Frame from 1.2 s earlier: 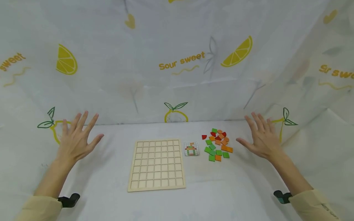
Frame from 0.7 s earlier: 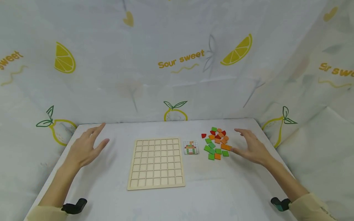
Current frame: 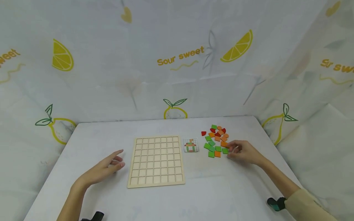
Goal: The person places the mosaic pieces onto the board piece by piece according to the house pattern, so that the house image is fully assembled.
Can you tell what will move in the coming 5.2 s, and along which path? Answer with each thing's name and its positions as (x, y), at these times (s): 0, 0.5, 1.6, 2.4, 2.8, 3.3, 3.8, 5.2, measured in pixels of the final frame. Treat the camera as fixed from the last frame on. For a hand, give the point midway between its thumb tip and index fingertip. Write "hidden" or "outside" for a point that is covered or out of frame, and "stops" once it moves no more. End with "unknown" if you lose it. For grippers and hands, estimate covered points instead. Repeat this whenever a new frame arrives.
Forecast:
green square tile: (225, 150) (226, 151) (218, 148) (180, 150) (163, 151) (147, 158) (143, 165) (143, 165)
left hand: (127, 158) (135, 172) (134, 177) stops
right hand: (232, 153) (231, 153) (224, 150) (185, 152) (168, 154) (153, 160) (148, 167) (179, 137)

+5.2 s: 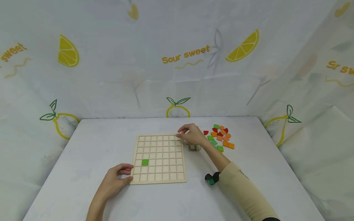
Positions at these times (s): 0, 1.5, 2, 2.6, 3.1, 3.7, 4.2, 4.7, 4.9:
green square tile: (216, 126) (216, 126) (216, 127) (216, 126) (216, 124) (201, 123) (188, 130) (173, 141) (166, 145)
right hand: (181, 135) (223, 126) (222, 127) (222, 128) (221, 126) (208, 125) (193, 132) (178, 143) (171, 148)

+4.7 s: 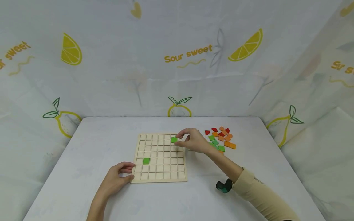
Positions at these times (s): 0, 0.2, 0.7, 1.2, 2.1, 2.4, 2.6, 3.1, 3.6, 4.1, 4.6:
green square tile: (174, 140) (167, 144) (151, 158) (146, 166) stops
right hand: (179, 143) (173, 147) (156, 161) (151, 169) (151, 171) (151, 171) (154, 168) (173, 147) (197, 135) (213, 135) (218, 137)

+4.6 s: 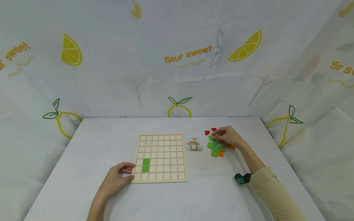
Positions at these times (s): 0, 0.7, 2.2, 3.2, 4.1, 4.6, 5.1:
green square tile: (211, 138) (211, 138) (211, 138) (207, 137) (180, 145) (161, 154) (146, 169)
right hand: (218, 137) (217, 138) (216, 140) (212, 140) (185, 148) (165, 157) (150, 172)

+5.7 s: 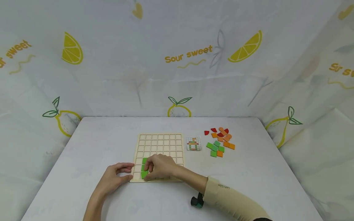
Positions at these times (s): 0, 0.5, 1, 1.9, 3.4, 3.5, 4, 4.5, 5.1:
orange square tile: (214, 135) (214, 135) (214, 135) (214, 135) (214, 136) (214, 136) (214, 134) (204, 134) (188, 138)
right hand: (149, 177) (149, 177) (152, 173) (188, 141) (219, 137) (219, 137) (219, 136) (209, 136) (193, 141)

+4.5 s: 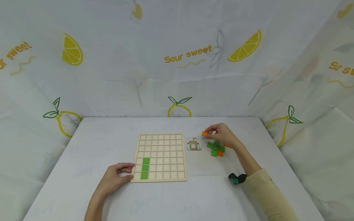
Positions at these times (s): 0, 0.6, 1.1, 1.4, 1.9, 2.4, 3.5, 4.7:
orange square tile: (205, 133) (188, 138) (173, 148) (163, 160) (153, 175) stops
right hand: (209, 136) (193, 141) (177, 152) (167, 163) (157, 177) (156, 178) (173, 157) (230, 142)

